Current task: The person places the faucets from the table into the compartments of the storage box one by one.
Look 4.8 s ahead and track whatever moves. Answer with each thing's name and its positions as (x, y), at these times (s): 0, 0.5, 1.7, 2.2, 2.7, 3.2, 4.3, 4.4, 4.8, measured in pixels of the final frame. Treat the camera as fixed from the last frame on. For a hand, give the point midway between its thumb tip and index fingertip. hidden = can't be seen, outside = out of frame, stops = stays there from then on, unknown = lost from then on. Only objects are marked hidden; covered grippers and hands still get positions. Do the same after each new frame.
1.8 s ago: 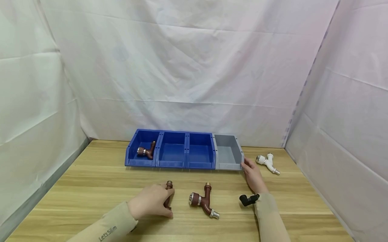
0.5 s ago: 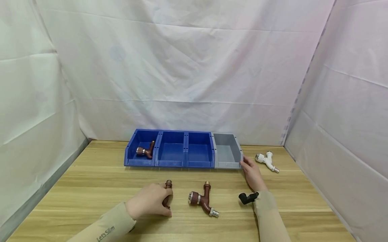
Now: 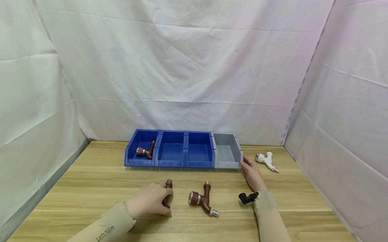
brown faucet: (166, 198) (165, 198) (165, 195) (165, 194) (165, 193) (163, 191) stops
left hand: (169, 211) (169, 209) (170, 204) (170, 203) (169, 202) (168, 199) (168, 197) stops

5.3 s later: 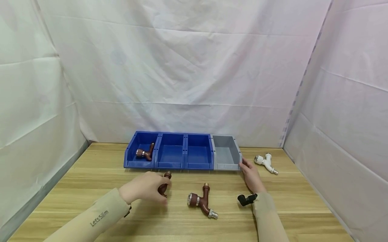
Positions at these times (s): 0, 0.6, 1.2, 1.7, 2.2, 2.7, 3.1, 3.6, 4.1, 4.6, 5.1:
brown faucet: (162, 188) (163, 186) (163, 183) (163, 181) (163, 179) (164, 177) (164, 175) (165, 172) (166, 170) (165, 166) (166, 163)
left hand: (167, 196) (167, 194) (167, 191) (168, 189) (169, 187) (170, 185) (170, 183) (171, 179) (172, 177) (172, 174) (173, 170)

